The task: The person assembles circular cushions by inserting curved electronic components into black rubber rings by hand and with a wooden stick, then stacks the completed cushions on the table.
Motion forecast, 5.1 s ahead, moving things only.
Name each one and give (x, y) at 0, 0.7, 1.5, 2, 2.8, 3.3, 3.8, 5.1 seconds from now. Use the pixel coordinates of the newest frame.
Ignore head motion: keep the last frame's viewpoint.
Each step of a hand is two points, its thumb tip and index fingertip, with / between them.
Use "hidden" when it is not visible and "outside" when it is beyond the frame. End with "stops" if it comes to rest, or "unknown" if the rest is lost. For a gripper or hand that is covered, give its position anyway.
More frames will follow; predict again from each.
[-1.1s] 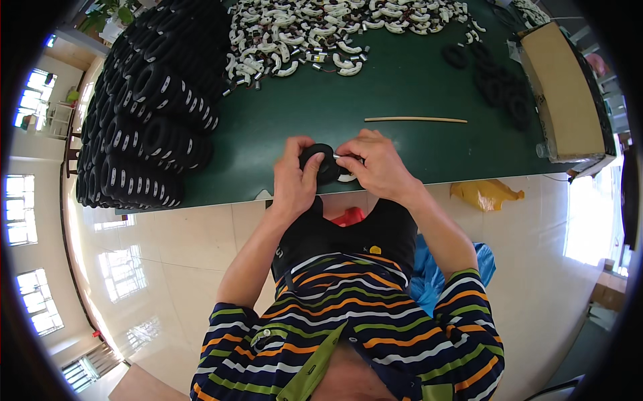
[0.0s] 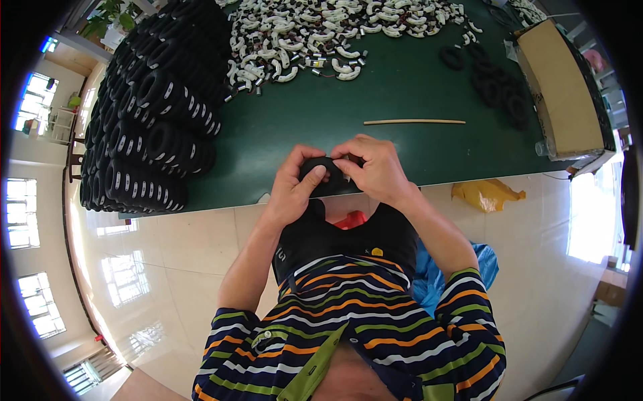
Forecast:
black rubber ring: (321, 175) (336, 230) (334, 274) (332, 276) (333, 279) (333, 278) (333, 278) (310, 163)
white curved electronic component: (348, 174) (345, 209) (341, 255) (341, 259) (341, 267) (340, 266) (341, 267) (341, 158)
thin wooden stick: (415, 121) (416, 134) (381, 257) (383, 266) (381, 274) (383, 270) (383, 270) (419, 124)
left hand: (325, 169)/(322, 157) (332, 233)/(329, 218) (339, 276)/(340, 269) (334, 282)/(334, 273) (335, 285)/(329, 281) (335, 285)/(329, 280) (336, 285)/(331, 280) (327, 177)/(314, 163)
right hand: (339, 163)/(334, 153) (397, 130)/(396, 122) (364, 264)/(362, 257) (358, 276)/(360, 270) (353, 284)/(361, 280) (353, 281)/(361, 278) (352, 281)/(357, 277) (395, 127)/(392, 116)

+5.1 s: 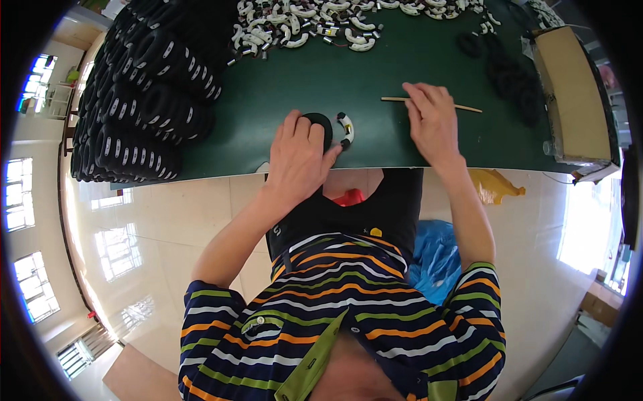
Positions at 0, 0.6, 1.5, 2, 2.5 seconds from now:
white curved electronic component: (348, 129) (352, 134) (349, 139) (342, 137) (340, 141)
left hand: (332, 148)/(319, 132) (323, 125)/(314, 114) stops
right hand: (407, 103)/(405, 92) (349, 122)/(355, 118) (346, 135)/(346, 124) (341, 140)/(340, 127) (339, 142)/(337, 129)

